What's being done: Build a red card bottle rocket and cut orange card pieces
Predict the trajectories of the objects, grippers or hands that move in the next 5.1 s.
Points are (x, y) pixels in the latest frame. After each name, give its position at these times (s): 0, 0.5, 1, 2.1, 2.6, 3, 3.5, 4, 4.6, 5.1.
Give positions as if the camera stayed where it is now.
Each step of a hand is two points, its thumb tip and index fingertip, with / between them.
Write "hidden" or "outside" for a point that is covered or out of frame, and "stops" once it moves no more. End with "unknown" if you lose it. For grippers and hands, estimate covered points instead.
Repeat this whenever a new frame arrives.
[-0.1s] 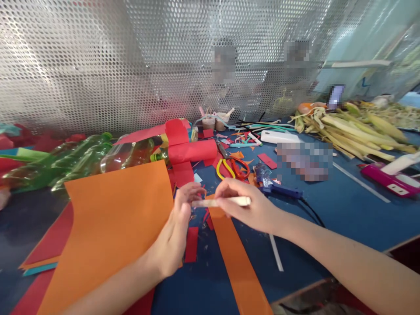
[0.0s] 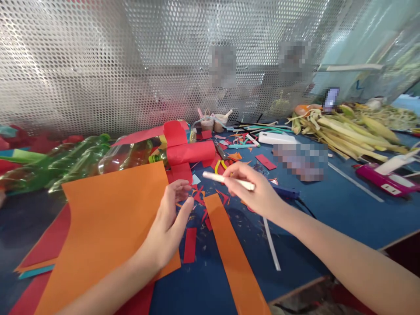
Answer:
white marker pen: (228, 181) (244, 159) (236, 163) stops
orange card strip: (232, 254) (232, 254) (228, 253) (199, 241) (185, 250) (182, 252) (181, 253) (182, 251) (184, 249) (188, 248)
scissors with yellow and red handles: (224, 159) (224, 159) (223, 163) (237, 171) (215, 222) (208, 225) hidden hidden (202, 233) (200, 235)
left hand: (190, 196)/(192, 188) (219, 218)/(203, 192) (213, 218)/(205, 195) (194, 191)/(198, 188) (192, 190)/(196, 194) (190, 189)/(195, 190) (186, 191)/(194, 188) (188, 192)/(196, 187) stops
right hand: (225, 183)/(225, 182) (236, 168)/(238, 159) (227, 173)/(235, 172) (231, 185)/(237, 185) (230, 207)/(221, 239) (230, 231)/(227, 239) (226, 251)/(227, 247) (221, 253)/(216, 241) (215, 253)/(220, 243) (215, 245)/(212, 242)

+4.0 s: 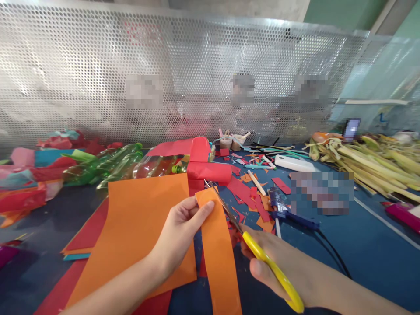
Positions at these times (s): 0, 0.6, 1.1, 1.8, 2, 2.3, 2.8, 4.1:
orange card strip: (218, 252) (220, 250) (223, 250) (222, 250) (214, 252) (193, 246) (187, 241) (181, 216)
left hand: (216, 203)/(220, 200) (218, 204)/(221, 202) (218, 203)/(221, 202) (214, 202)/(218, 205) (213, 200)/(216, 203) (209, 197)/(210, 202) (207, 195)/(208, 204) (231, 226)/(226, 242)
right hand: (250, 261)/(236, 255) (241, 262)/(239, 258) (241, 255)/(231, 256) (243, 255)/(247, 259) (248, 256)/(255, 256) (252, 257)/(256, 256) (253, 255)/(258, 254) (247, 240)/(259, 247)

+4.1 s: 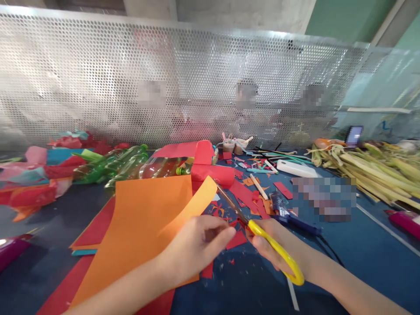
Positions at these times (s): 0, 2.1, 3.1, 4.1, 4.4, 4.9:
orange card strip: (186, 215) (187, 214) (184, 208) (188, 193) (187, 193) (192, 189)
scissors with yellow and red handles: (251, 226) (249, 235) (251, 235) (250, 238) stops
left hand: (234, 226)/(229, 242) (206, 209)/(220, 236) (202, 205)/(219, 229) (196, 196)/(206, 214) (194, 197)/(204, 214) (194, 193)/(203, 209)
right hand: (250, 239)/(261, 248) (257, 259)/(238, 254) (258, 257)/(248, 256) (259, 258)/(254, 259) (257, 258)/(255, 259) (251, 259)/(255, 260)

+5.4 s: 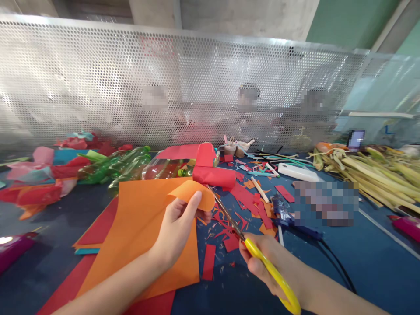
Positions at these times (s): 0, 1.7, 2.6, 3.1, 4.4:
orange card strip: (192, 190) (199, 195) (198, 194) (198, 195) (224, 210)
scissors with yellow and red handles: (247, 242) (247, 242) (248, 242) (248, 244) (263, 210)
left hand: (202, 194)/(208, 205) (212, 200)/(220, 211) (212, 200)/(219, 212) (211, 200)/(215, 205) (235, 247)/(233, 219)
right hand: (247, 261)/(255, 264) (253, 265)/(253, 265) (255, 267)/(255, 265) (252, 272)/(256, 264) (242, 227)/(252, 227)

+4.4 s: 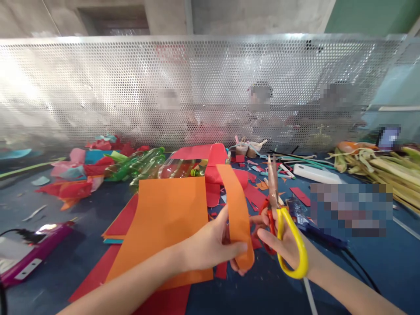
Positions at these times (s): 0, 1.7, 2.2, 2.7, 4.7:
orange card strip: (238, 210) (233, 264) (237, 259) (239, 257) (247, 253)
scissors with yellow and red handles: (278, 212) (270, 226) (266, 241) hidden hidden
left hand: (249, 247)/(246, 220) (240, 210)/(238, 218) (234, 205)/(235, 208) (231, 203)/(232, 205) (235, 207)/(234, 205)
right hand: (257, 228)/(267, 228) (261, 234)/(254, 247) (278, 258)/(262, 276) unknown

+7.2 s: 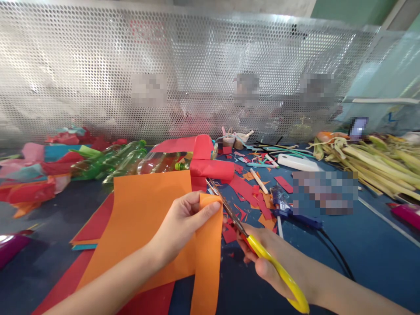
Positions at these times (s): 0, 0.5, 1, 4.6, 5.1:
orange card strip: (208, 256) (203, 255) (205, 242) hidden (176, 220)
scissors with yellow and red handles: (249, 238) (249, 237) (253, 228) hidden hidden
left hand: (222, 204)/(220, 208) (222, 203)/(218, 210) (223, 213)/(226, 202) unknown

